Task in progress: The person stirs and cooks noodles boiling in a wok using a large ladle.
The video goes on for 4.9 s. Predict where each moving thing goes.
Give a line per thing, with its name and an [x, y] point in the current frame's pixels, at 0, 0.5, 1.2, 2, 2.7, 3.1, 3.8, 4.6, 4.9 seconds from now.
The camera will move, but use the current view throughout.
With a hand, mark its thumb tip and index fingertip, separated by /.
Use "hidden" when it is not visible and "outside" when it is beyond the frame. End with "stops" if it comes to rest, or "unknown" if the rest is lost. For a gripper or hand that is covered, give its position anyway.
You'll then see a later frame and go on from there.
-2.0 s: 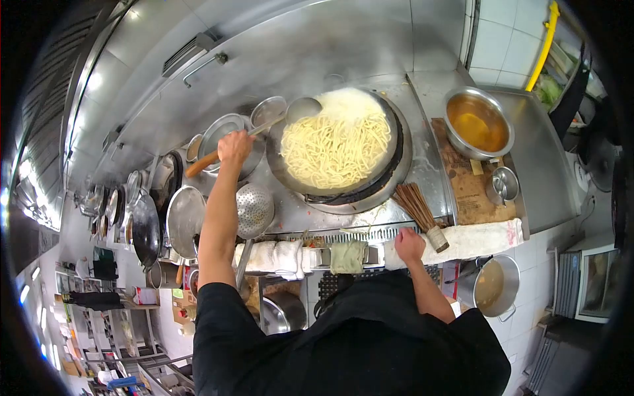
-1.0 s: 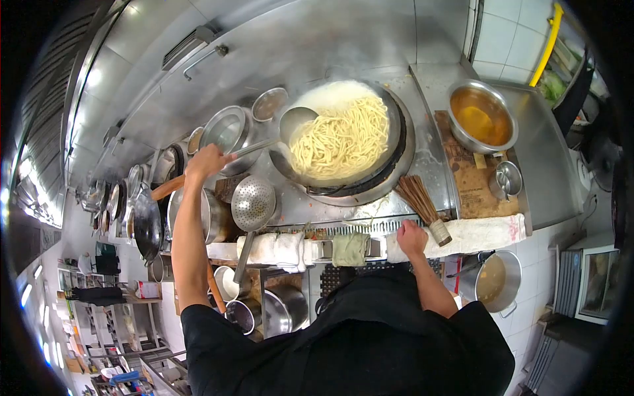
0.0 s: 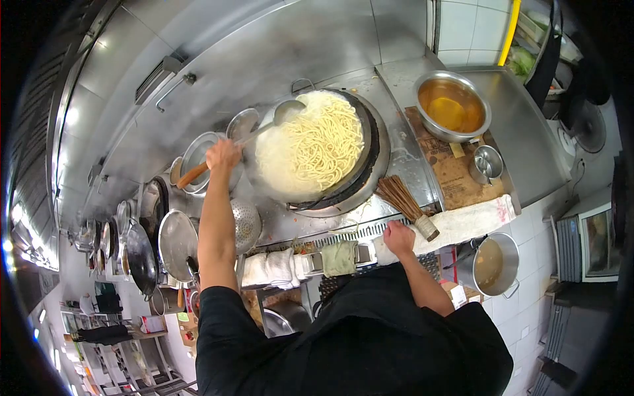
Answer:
steel ladle with wooden handle: [253, 136] [246, 162] [237, 168] [275, 175] [335, 73] [347, 81] [331, 105] [323, 82] [339, 107]
pale yellow noodles: [315, 147] [315, 150] [313, 155] [312, 149] [312, 149] [312, 149] [298, 157] [312, 149] [313, 148]
left hand: [242, 144]/[229, 148] [235, 170]/[222, 181] [219, 190]/[205, 196] [288, 214]/[295, 213] [306, 252]/[307, 244] [283, 251]/[276, 246] [285, 250]/[281, 249] stops
right hand: [387, 228]/[390, 228] [387, 227]/[390, 227] [387, 227]/[389, 226] [315, 257]/[310, 241] [377, 103]/[382, 98] [379, 83]/[378, 76] [358, 101]/[370, 94] [357, 80]/[356, 75] [357, 103]/[366, 94]

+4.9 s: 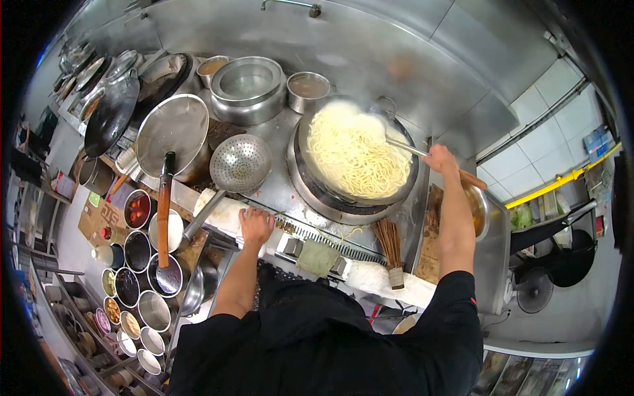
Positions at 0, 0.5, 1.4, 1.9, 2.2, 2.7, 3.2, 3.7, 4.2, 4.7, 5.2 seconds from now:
steel ladle with wooden handle: [408, 148] [422, 147] [439, 141] [426, 171] [432, 166] [429, 142] [416, 108] [407, 144] [417, 146] [408, 118] [410, 105]
right hand: [424, 158]/[433, 157] [445, 159]/[453, 157] [458, 155]/[458, 152] [442, 181]/[448, 182] [449, 172]/[455, 174] [449, 146]/[457, 142] [444, 118]/[441, 113] [424, 158]/[430, 153] [434, 155]/[442, 156] [431, 124]/[433, 122] [431, 117]/[431, 114]

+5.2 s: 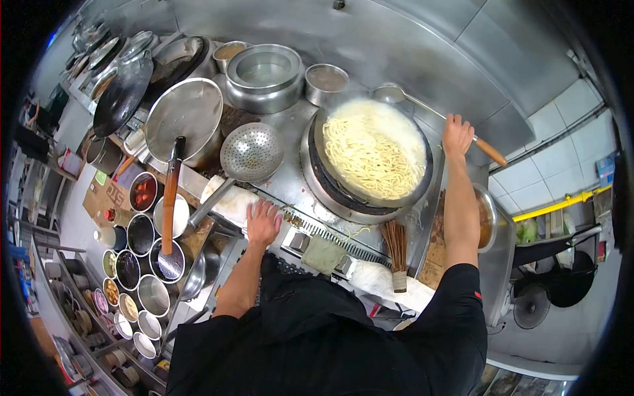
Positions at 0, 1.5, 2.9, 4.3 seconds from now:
steel ladle with wooden handle: [430, 109] [465, 139] [438, 145] [437, 179]
right hand: [451, 123]/[450, 120] [488, 154]/[491, 149] [461, 156]/[469, 153] [469, 201]/[463, 191]

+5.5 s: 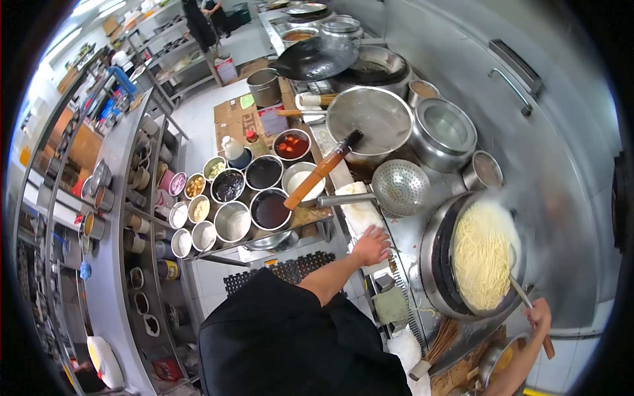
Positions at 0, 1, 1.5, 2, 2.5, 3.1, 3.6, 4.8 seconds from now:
steel ladle with wooden handle: [521, 293] [554, 262] [530, 264] [520, 285] [540, 292] [535, 287] [518, 305] [542, 261]
right hand: [525, 314]/[530, 316] [563, 291]/[566, 281] [534, 288]/[537, 284] [523, 300]/[528, 298] [547, 312]/[550, 309] [537, 310]/[540, 307] [524, 321]/[529, 320] [547, 283]/[548, 281]

